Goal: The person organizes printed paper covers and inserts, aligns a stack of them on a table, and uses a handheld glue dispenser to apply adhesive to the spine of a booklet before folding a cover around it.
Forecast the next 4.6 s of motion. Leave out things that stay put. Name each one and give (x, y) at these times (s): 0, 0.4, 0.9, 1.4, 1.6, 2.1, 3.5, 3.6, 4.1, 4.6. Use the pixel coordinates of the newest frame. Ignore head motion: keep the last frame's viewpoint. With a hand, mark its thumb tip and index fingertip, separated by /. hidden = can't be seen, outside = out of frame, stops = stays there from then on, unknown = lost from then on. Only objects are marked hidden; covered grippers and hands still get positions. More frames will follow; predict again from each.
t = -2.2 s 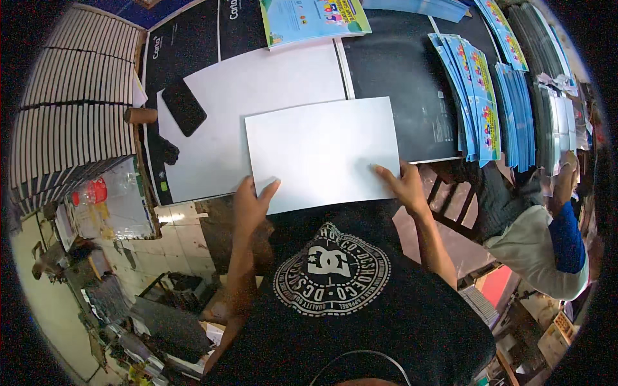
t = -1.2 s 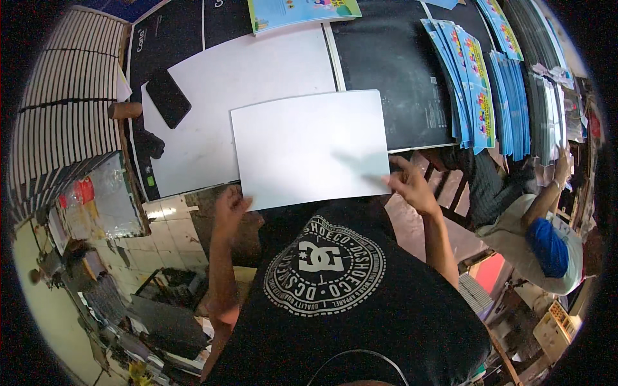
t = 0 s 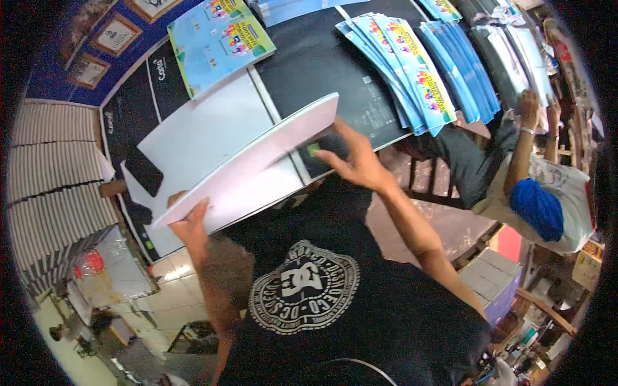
stack of white sheets with colorful printed cover: (253, 161) (236, 169) (241, 150) (249, 157) (242, 152) (248, 153) (236, 143) (231, 145) (230, 138) (229, 135)
left hand: (204, 199)/(187, 193) (203, 200)/(189, 194) (196, 189)/(182, 183) (195, 196)/(183, 189) (198, 199)/(189, 192) (193, 200)/(186, 193) (188, 193)/(177, 193) (184, 196)/(175, 196) (187, 184)/(181, 183) (189, 181)/(183, 185)
right hand: (320, 154)/(326, 113) (328, 155)/(307, 100) (311, 134)/(310, 113) (314, 133)/(314, 110) (304, 137)/(319, 96) (310, 133)/(330, 98) (307, 129)/(322, 98) (301, 131)/(318, 99) stops

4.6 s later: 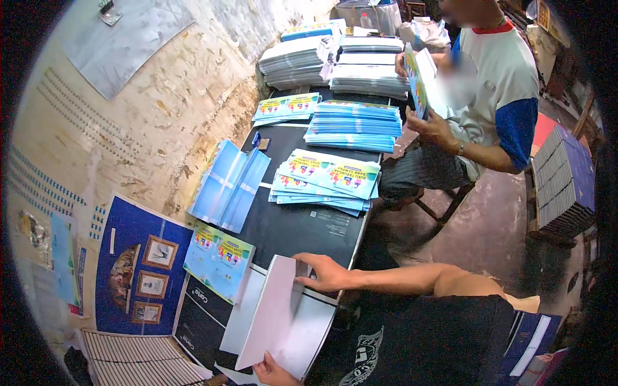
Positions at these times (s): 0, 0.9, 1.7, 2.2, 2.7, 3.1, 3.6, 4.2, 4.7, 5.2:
stack of white sheets with colorful printed cover: (270, 312) (308, 319) (315, 319) (301, 323) (271, 316) (275, 321) (278, 321) (286, 324) (280, 321) (312, 321)
left hand: (265, 350)/(264, 355) (294, 356)/(298, 359) (301, 359)/(293, 363) (280, 359)/(274, 359) (266, 363)/(255, 360) (268, 363)/(263, 359) (270, 360)/(265, 359) (275, 362)/(277, 362) (276, 356)/(271, 356) (296, 351)/(290, 354)
right hand: (299, 281)/(293, 258) (326, 288)/(324, 273) (359, 305)/(356, 283) (333, 293)/(338, 292) (304, 282)/(298, 271) (304, 283)/(298, 266) (309, 282)/(303, 270) (305, 285)/(300, 272) (304, 290)/(302, 285) (338, 294)/(336, 274)

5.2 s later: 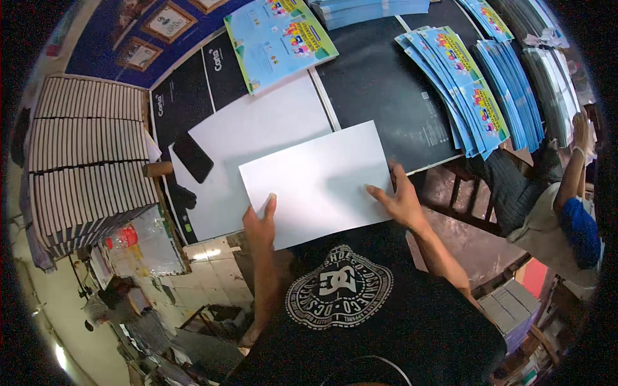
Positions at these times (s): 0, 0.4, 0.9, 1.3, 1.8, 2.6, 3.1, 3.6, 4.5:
stack of white sheets with colorful printed cover: (319, 183) (323, 189) (327, 189) (333, 188) (326, 188) stops
left hand: (271, 198)/(261, 194) (274, 198)/(271, 200) (272, 208)/(266, 207) (274, 234)/(258, 216) (280, 221)/(271, 210) stops
right hand: (372, 187)/(386, 166) (413, 194)/(396, 174) (400, 183)/(385, 169) (402, 182)/(388, 164) (400, 182)/(386, 164) (393, 179)/(381, 165) (393, 178)/(380, 164) (395, 175)/(381, 161) (394, 175)/(378, 153)

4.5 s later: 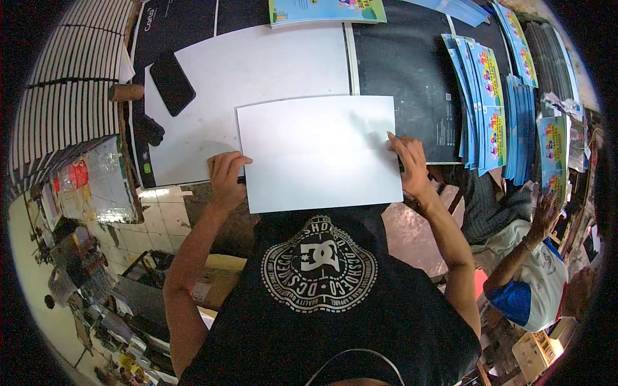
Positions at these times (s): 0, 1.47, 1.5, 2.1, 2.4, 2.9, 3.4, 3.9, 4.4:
stack of white sheets with colorful printed cover: (321, 153) (320, 148) (319, 146) (321, 127) (329, 126) (315, 120) (312, 121) (303, 113) (302, 117)
left hand: (256, 173)/(247, 161) (251, 173)/(244, 162) (252, 173)/(245, 161) (264, 146)/(244, 158) (265, 147)/(248, 152) (268, 143)/(251, 147) (159, 105)/(167, 103) (274, 242)/(251, 141) (282, 209)/(261, 120)
right hand: (395, 159)/(389, 133) (384, 155)/(402, 114) (382, 155)/(402, 113) (372, 134)/(405, 96) (335, 165)/(393, 88) (266, 119)/(285, 75) (268, 118)/(286, 80) (286, 120)/(274, 93) (280, 109)/(284, 76)

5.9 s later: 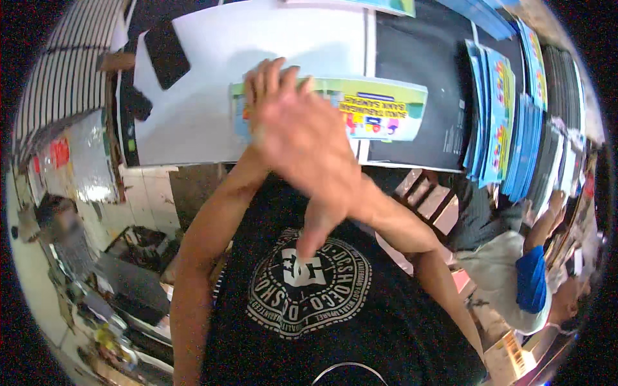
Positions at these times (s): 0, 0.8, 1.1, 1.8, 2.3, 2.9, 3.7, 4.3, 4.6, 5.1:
stack of white sheets with colorful printed cover: (330, 110) (327, 105) (334, 104) (340, 106) (339, 108) (332, 106) (333, 105) (327, 103) (331, 103) (319, 101)
right hand: (294, 267)/(250, 142) (297, 254)/(302, 150) (313, 156)/(337, 71) (316, 98)/(322, 78) (317, 100)/(321, 82) (333, 118)/(356, 69) (335, 94)/(347, 78) (348, 176)/(389, 106) (375, 170)/(400, 91) (365, 174)/(398, 88)

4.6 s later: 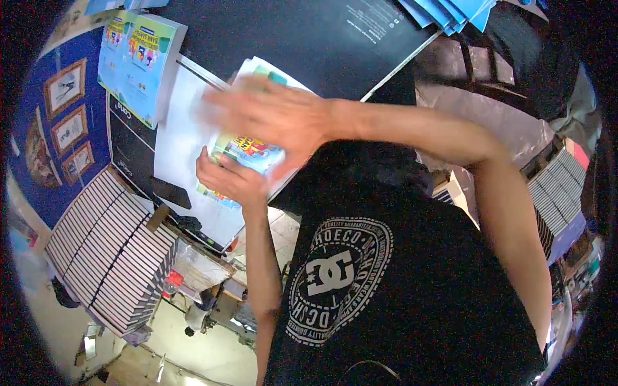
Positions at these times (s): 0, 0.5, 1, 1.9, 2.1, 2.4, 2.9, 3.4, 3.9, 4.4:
stack of white sheets with colorful printed cover: (251, 133) (254, 131) (251, 133) (234, 150) (236, 145) (234, 145) (241, 136) (236, 139) (244, 140) (229, 147)
left hand: (226, 152)/(205, 149) (234, 148)/(216, 145) (233, 146)/(207, 145) (206, 161)/(179, 168) (197, 162)/(179, 159) (219, 139)/(188, 146) (219, 132)/(204, 126) (216, 136)/(205, 129) (197, 216)/(158, 222) (190, 174)/(181, 154)
right hand: (268, 196)/(204, 132) (264, 206)/(195, 142) (244, 231)/(184, 192) (201, 151)/(180, 107) (202, 149)/(183, 105) (207, 164)/(181, 112) (231, 214)/(179, 154) (232, 163)/(198, 120) (230, 128)/(214, 107) (221, 242)/(165, 198)

